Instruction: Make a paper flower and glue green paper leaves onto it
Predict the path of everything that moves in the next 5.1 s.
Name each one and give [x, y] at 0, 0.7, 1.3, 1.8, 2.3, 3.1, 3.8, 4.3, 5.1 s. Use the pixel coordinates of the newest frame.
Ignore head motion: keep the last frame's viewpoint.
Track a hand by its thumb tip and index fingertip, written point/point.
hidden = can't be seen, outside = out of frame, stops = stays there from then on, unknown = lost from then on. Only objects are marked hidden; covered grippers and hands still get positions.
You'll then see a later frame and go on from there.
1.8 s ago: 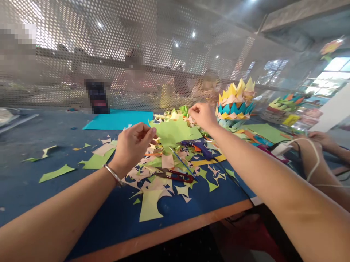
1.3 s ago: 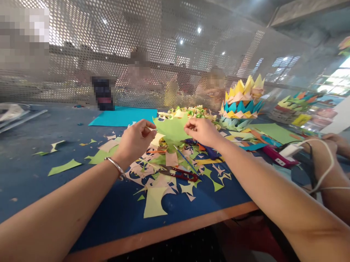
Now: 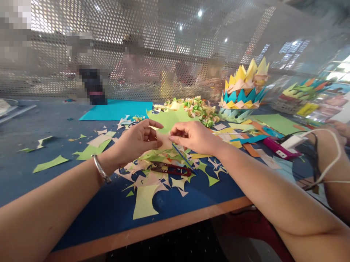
small peach paper piece: [164, 141] [139, 117] [134, 115] [137, 119] [142, 120] [156, 134] [155, 127] stops
round brown template: hidden hidden hidden [157, 148] [155, 151] [160, 134] stops
left hand: [164, 143]/[163, 131] [140, 115]/[134, 118] [138, 112]/[131, 114] [142, 116]/[136, 119] [143, 118]/[139, 119] [161, 127]/[159, 135] [165, 135]/[158, 131] [166, 135]/[159, 130] [167, 135]/[160, 134]
right hand: [169, 139]/[172, 142] [174, 135]/[175, 137] [154, 146]/[153, 147] [162, 144]/[160, 146] [160, 154]/[160, 151] [162, 133]/[167, 133] [158, 133]/[165, 128] [158, 130]/[167, 131] [158, 130]/[167, 132]

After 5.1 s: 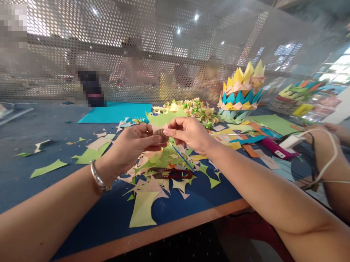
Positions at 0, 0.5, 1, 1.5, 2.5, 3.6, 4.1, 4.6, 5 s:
small peach paper piece: [157, 130] [138, 112] [138, 110] [153, 122] [150, 121] [154, 121] stops
round brown template: [160, 136] [142, 119] [143, 117] [157, 128] [154, 127] [157, 130] stops
dark red thread snips: [176, 174] [176, 174] [170, 161] [177, 134] [168, 128] [164, 129] stops
left hand: [168, 137]/[161, 137] [147, 119]/[138, 122] [146, 118]/[137, 121] [160, 128]/[159, 131] [160, 127]/[152, 129] [161, 131]/[158, 132] [160, 129]/[157, 132] [161, 132]/[157, 134] [162, 132]/[157, 135]
right hand: [159, 133]/[168, 134] [168, 165]/[176, 165] [179, 166]/[182, 161] [173, 131]/[180, 132] [162, 119]/[170, 133] [162, 127]/[172, 140] [162, 129]/[175, 141] [162, 132]/[176, 142] [161, 133]/[175, 143]

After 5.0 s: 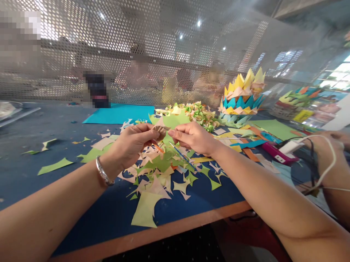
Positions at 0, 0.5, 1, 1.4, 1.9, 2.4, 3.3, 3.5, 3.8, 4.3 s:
small peach paper piece: [160, 125] [161, 126] [162, 126] [162, 127] [163, 129] [163, 131] [161, 133] [160, 136] [161, 139] [163, 136]
round brown template: [159, 133] [160, 134] [160, 134] [160, 134] [160, 135] [160, 136] [161, 138] [161, 139] [162, 143] [164, 139]
left hand: [166, 133]/[161, 136] [166, 133]/[162, 136] [166, 133]/[162, 136] [166, 131]/[163, 137] [165, 133]/[164, 137] [165, 134]/[165, 138] [167, 138]/[165, 142] [169, 141]/[167, 147] [169, 145]/[169, 149] [171, 138]/[165, 140]
right hand: [166, 135]/[178, 145] [166, 134]/[178, 144] [166, 135]/[178, 145] [167, 135]/[178, 145] [166, 135]/[179, 145] [166, 136]/[179, 146] [164, 138]/[181, 144] [164, 144]/[175, 144] [165, 145]/[172, 144] [165, 141]/[174, 138]

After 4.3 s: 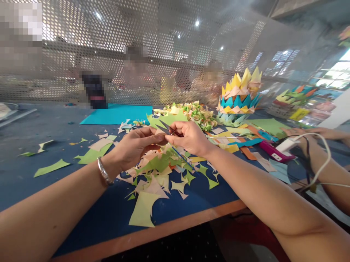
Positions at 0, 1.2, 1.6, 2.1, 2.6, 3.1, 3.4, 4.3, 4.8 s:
small peach paper piece: [160, 136] [156, 127] [156, 127] [157, 127] [158, 127] [159, 127] [159, 127] [160, 130] [160, 132]
round brown template: [161, 139] [158, 133] stops
left hand: [167, 137]/[162, 140] [166, 130]/[161, 134] [166, 129]/[162, 135] [165, 129]/[162, 133] [165, 130]/[162, 134] [166, 132]/[162, 136] [167, 132]/[162, 136] [166, 135]/[162, 141] [165, 137]/[160, 144]
right hand: [161, 141]/[171, 138] [162, 136]/[173, 142] [162, 135]/[175, 142] stops

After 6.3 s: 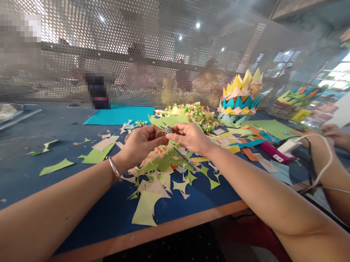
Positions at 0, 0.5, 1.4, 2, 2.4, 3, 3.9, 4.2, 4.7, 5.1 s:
left hand: [170, 139]/[161, 139] [171, 144]/[164, 140] [167, 129]/[159, 133] [169, 132]/[161, 134] [168, 133]/[163, 135] [165, 132]/[162, 137] stops
right hand: [164, 139]/[171, 139] [164, 141]/[170, 141] [163, 140]/[172, 142] [165, 136]/[174, 142] [166, 136]/[177, 143] [166, 136]/[179, 143] stops

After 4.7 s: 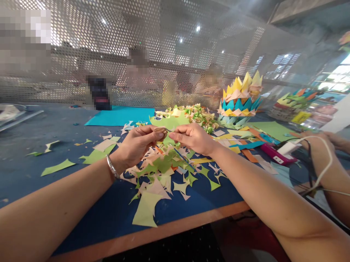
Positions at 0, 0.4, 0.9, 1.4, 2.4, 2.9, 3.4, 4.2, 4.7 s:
small peach paper piece: [162, 130] [162, 131] [162, 131] [162, 132] [162, 133] [161, 134] [161, 135] [161, 137] [161, 141]
round brown template: [161, 134] [161, 134] [161, 134] [161, 135] [161, 135] [161, 136] [160, 137] [160, 139] [161, 142]
left hand: [167, 135]/[164, 137] [166, 136]/[165, 135] [167, 137]/[166, 136] [166, 138]/[164, 141] [166, 139]/[164, 142] [166, 140]/[164, 144] [166, 140]/[167, 144] [165, 142]/[165, 146] [168, 144]/[160, 150]

